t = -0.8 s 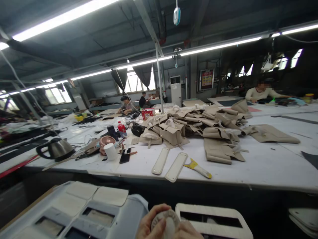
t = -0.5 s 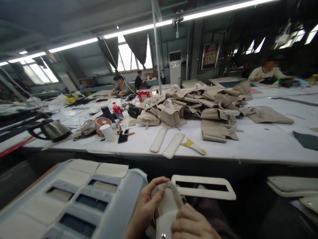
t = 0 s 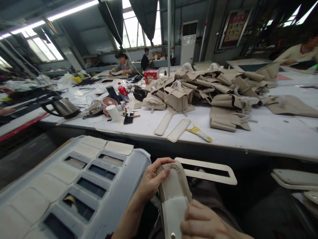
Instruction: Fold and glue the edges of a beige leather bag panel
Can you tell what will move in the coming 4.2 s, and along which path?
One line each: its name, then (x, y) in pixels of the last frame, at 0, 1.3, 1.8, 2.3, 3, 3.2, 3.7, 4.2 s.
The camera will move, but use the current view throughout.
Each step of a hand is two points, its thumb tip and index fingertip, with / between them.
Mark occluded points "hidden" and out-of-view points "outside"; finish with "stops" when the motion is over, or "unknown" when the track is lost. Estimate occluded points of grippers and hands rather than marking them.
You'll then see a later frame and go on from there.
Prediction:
beige leather bag with folded edges: (172, 186) (176, 187) (178, 184) (170, 172) (172, 169) (171, 169) (169, 170) (169, 171)
beige base panel with metal studs: (175, 218) hidden (195, 228) (171, 199) (170, 191) (169, 190) stops
left hand: (169, 169)/(171, 163) (176, 172)/(172, 162) (174, 170)/(172, 159) (140, 170)/(162, 158) (158, 168)/(157, 161) (158, 166)/(157, 161) (164, 163)/(160, 160) (154, 163)/(160, 159)

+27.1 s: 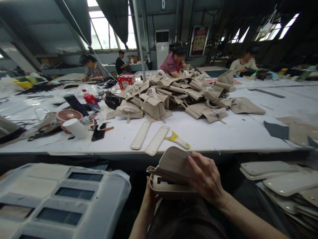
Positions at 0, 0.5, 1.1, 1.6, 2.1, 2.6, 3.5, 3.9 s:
plain beige oblong panel: (183, 166) (192, 171) (180, 177) (184, 179) stops
open-bottomed beige leather bag: (176, 189) (179, 190) (181, 193) (181, 196) (181, 199) (183, 199) stops
left hand: (147, 178)/(156, 174) (148, 177)/(156, 175) (148, 177)/(158, 176) (149, 174)/(162, 175) (150, 173)/(161, 174) (151, 176)/(159, 177) (157, 173)/(161, 172) (154, 175)/(158, 171)
right hand: (191, 171)/(190, 159) (196, 175)/(184, 167) (186, 197)/(172, 172) (165, 186)/(168, 181) (161, 189)/(158, 184) (161, 188)/(157, 183) (163, 187)/(159, 180) (162, 189)/(159, 180)

